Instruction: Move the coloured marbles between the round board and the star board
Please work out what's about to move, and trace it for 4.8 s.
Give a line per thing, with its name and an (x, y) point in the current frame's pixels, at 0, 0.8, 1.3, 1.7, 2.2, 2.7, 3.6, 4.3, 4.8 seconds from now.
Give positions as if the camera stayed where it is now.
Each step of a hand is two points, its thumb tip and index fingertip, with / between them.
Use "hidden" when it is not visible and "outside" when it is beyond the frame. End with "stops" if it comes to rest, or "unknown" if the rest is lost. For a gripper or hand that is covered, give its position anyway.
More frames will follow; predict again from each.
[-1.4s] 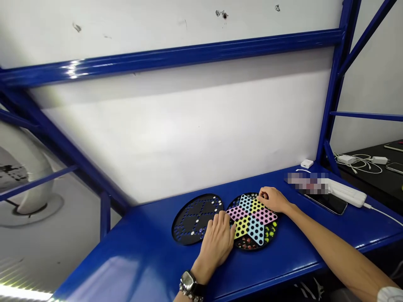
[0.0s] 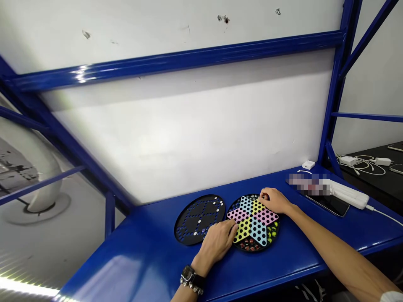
bunch of dark blue marbles: hidden (229, 232) (204, 216) hidden hidden hidden hidden hidden hidden
bunch of light blue marbles: (236, 204) (236, 204) (236, 204) (236, 204) hidden hidden (217, 200) hidden hidden
left hand: (237, 224)/(234, 233) (234, 222)/(228, 237) (211, 209)/(211, 218) (221, 209)/(223, 206) (244, 206)/(240, 205) (239, 201)/(239, 206) (220, 193)/(220, 205) (234, 204)/(234, 208) (235, 202)/(231, 213)

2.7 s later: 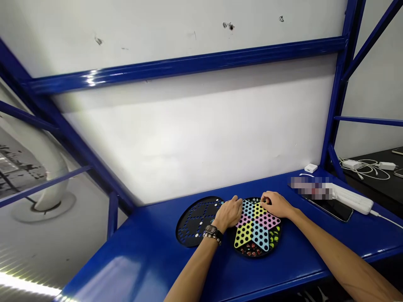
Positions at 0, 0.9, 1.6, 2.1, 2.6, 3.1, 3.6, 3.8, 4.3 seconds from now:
bunch of light blue marbles: hidden (219, 203) hidden hidden hidden (220, 216) stops
left hand: (241, 204)/(241, 209) (222, 195)/(222, 207) (236, 207)/(236, 210) (237, 205)/(233, 216) (225, 199)/(226, 206) (256, 233)/(256, 235) (256, 251)/(254, 249) (257, 250)/(254, 249) (260, 245)/(256, 249)
right hand: (262, 203)/(263, 204) (262, 203)/(263, 205) (262, 203)/(263, 205) (262, 203)/(263, 205) (265, 194)/(263, 194) (264, 193)/(265, 195) (263, 195)/(266, 199) stops

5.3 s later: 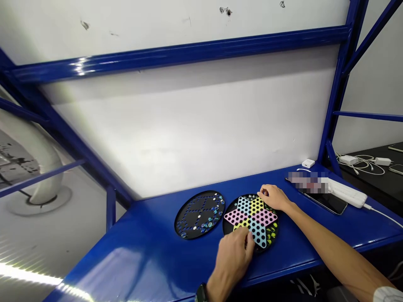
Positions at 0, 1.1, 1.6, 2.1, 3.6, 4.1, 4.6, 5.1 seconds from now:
bunch of red marbles: (247, 242) (197, 231) stops
left hand: (245, 230)/(244, 242) (256, 251)/(254, 247) (256, 252)/(255, 250) (257, 254)/(256, 249) (261, 248)/(255, 250) (261, 250)/(257, 250) stops

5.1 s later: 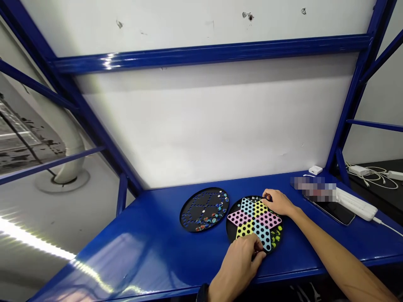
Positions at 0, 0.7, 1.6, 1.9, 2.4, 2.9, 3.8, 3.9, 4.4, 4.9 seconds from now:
bunch of yellow-green marbles: (276, 237) (276, 237) (276, 237) (276, 237) hidden hidden hidden hidden (193, 223) (194, 227)
left hand: (262, 254)/(262, 253) (259, 252)/(263, 252) (206, 210)/(208, 210) (266, 243)/(268, 226) (286, 236)/(284, 226) (285, 236)/(281, 229) (279, 227)/(276, 242) (270, 217)/(267, 236) (197, 210)/(196, 220) (257, 237)/(261, 229)

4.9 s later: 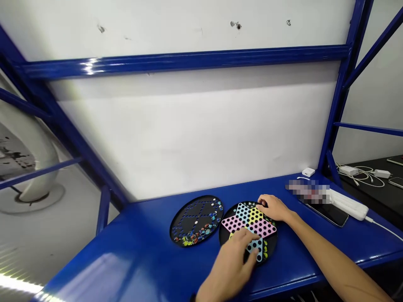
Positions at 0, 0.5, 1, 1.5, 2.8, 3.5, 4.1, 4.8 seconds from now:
left hand: (254, 246)/(258, 237) (276, 253)/(271, 253) (274, 249)/(267, 256) (214, 205)/(212, 217) (255, 202)/(252, 202) (254, 203)/(253, 202) (258, 201)/(254, 203) (259, 201)/(256, 203)

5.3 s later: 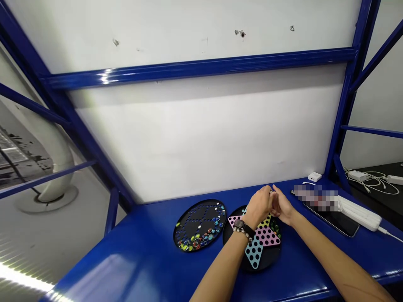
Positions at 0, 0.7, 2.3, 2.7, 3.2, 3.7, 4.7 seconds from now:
bunch of clear white marbles: (273, 198) (280, 200) (232, 196) hidden hidden hidden hidden
left hand: (272, 193)/(270, 197) (266, 210)/(265, 208) (205, 201)/(210, 200) (197, 212)/(204, 203) (273, 229)/(273, 222) (285, 228)/(281, 228) (281, 230)/(280, 230)
right hand: (271, 187)/(270, 201) (275, 189)/(275, 196) (225, 190)/(231, 201) (205, 220)/(210, 219) (261, 183)/(259, 190) (270, 186)/(270, 194) (267, 192)/(269, 200)

